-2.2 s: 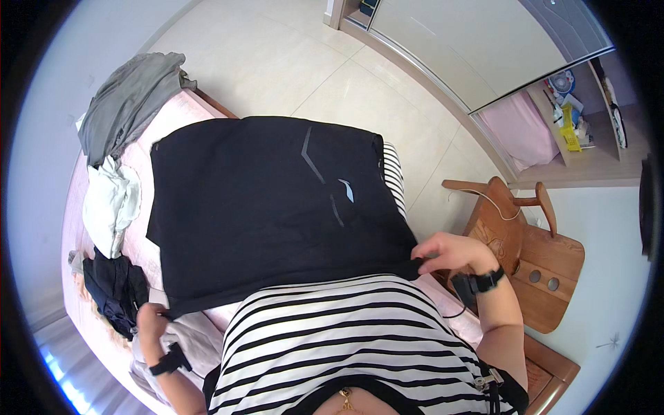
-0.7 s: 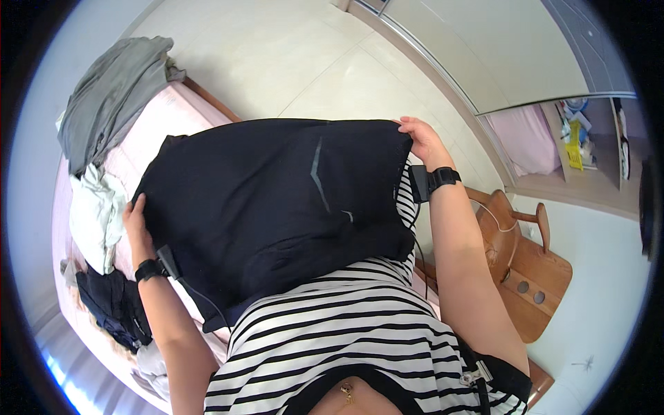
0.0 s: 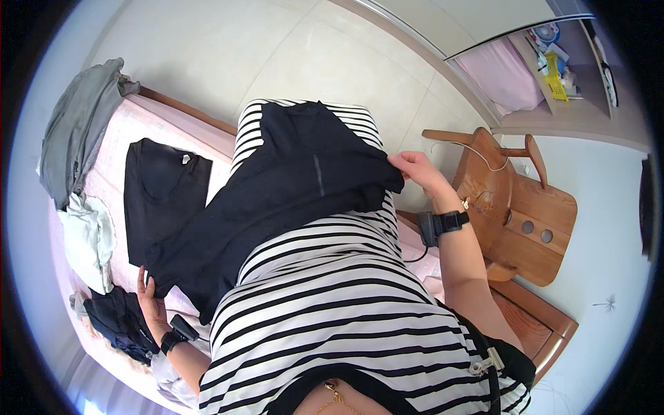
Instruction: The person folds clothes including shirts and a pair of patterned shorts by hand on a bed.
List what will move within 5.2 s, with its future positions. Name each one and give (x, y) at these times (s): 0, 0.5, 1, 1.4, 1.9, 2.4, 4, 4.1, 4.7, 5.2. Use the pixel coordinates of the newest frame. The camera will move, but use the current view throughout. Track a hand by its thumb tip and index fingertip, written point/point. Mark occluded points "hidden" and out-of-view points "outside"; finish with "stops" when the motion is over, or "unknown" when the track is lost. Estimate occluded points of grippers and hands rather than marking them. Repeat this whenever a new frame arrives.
black T-shirt with grey chevron print: (275, 197) (265, 196) (268, 190) (256, 188) (256, 66) (279, 84) (233, 24) (226, 20) (70, 315) outside
left hand: (150, 278)/(144, 265) (122, 281)/(115, 268) (121, 272)/(117, 261) (80, 265)/(74, 251) unknown
right hand: (389, 160)/(390, 165) (391, 119)/(387, 123) (378, 136)/(376, 140) (420, 62)/(410, 61) unknown

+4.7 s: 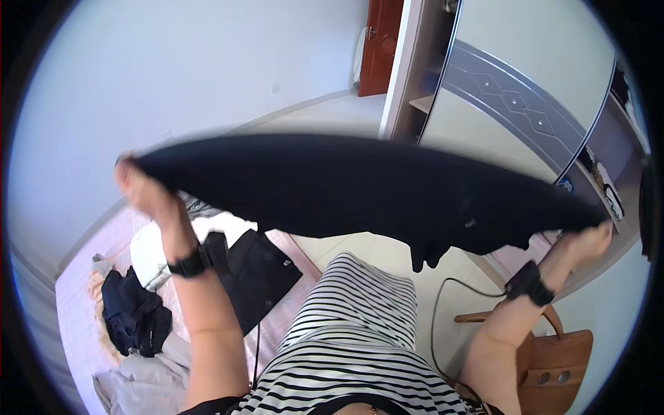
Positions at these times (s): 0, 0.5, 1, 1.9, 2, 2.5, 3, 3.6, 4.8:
black T-shirt with grey chevron print: (363, 189) (364, 360) (427, 273) (327, 217) (312, 208) (263, 193) (186, 225) (259, 314) (234, 288)
left hand: (125, 164)/(131, 152) (308, 190)/(312, 181) (376, 326)/(376, 325) (161, 124)/(167, 111) unknown
right hand: (605, 217)/(603, 208) (491, 180)/(469, 178) (477, 133)/(465, 140) (460, 158)/(454, 138) (461, 132)/(452, 115) (353, 73)/(358, 67) (309, 141)/(294, 133) (327, 280)/(323, 277) (278, 271)/(285, 260)

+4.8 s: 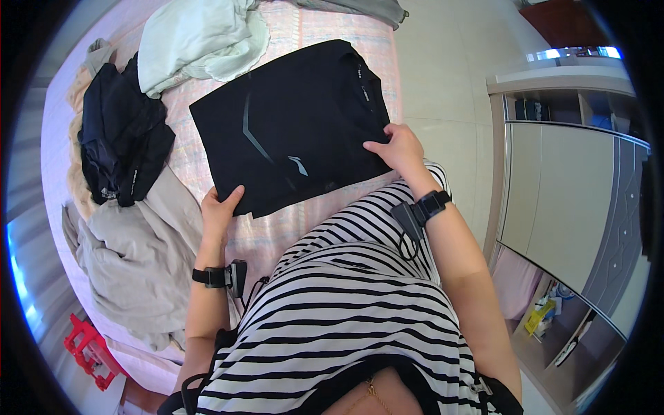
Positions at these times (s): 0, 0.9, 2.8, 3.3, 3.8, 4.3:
black T-shirt with grey chevron print: (294, 124) (304, 133) (312, 135) stops
dark Under Armour T-shirt: (127, 130) (127, 130) (588, 170) (593, 368) (566, 358) (455, 292)
left hand: (240, 188)/(232, 183) (256, 200)/(234, 167) unknown
right hand: (370, 145)/(386, 135) (390, 156)/(397, 153) (606, 246)/(613, 238) (620, 309)/(624, 302) (514, 357)/(547, 308) (498, 309)/(495, 298)

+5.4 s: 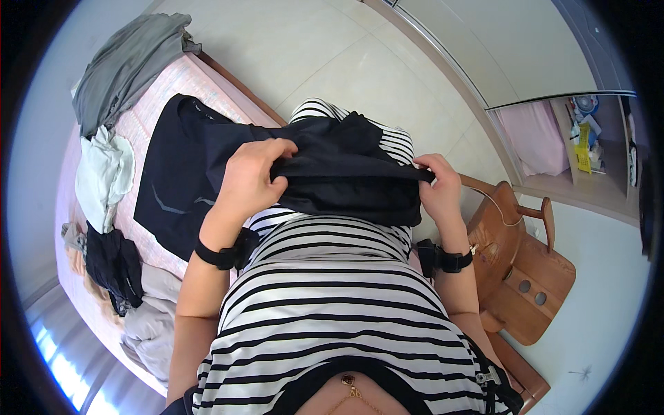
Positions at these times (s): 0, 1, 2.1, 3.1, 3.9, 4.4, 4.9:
dark Under Armour T-shirt: (342, 171) (332, 173) (342, 175) (336, 167) (542, 234) (547, 285) (548, 293)
left hand: (277, 175)/(290, 151) (256, 184)/(255, 177) (268, 146)/(263, 143) (281, 175)/(271, 115) (408, 147)/(410, 98) (413, 175)/(425, 152) (402, 212)/(431, 197)
right hand: (424, 178)/(418, 162) (419, 190)/(428, 171) (435, 174)/(436, 180) (346, 135)/(332, 125) unknown

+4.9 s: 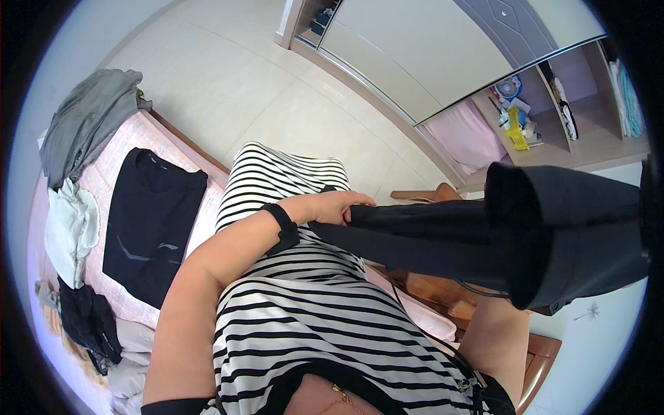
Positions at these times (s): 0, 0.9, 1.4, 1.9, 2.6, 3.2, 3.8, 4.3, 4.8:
dark Under Armour T-shirt: (498, 239) (357, 71) (226, 204) (235, 202) (238, 201) (256, 203) (264, 196) (253, 199) (252, 195)
right hand: (632, 211)/(626, 166) (627, 139)/(615, 115) (505, 193)/(487, 179) (401, 183)/(387, 186) (383, 208)/(379, 205) (385, 210)/(382, 207) (395, 201)/(393, 198) (384, 209)/(381, 211) (385, 209)/(382, 209)

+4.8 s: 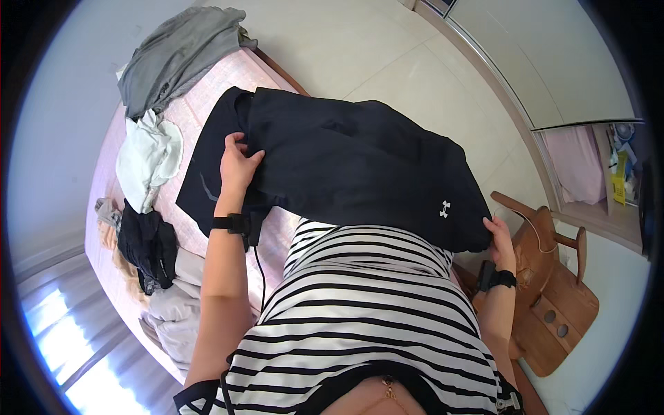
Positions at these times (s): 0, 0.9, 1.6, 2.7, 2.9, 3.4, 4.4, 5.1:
dark Under Armour T-shirt: (358, 166) (370, 173) (371, 173) (493, 21) (488, 6) (439, 27) (487, 28) outside
left hand: (260, 149)/(244, 140) (268, 137)/(264, 110) (235, 128)/(250, 130) unknown

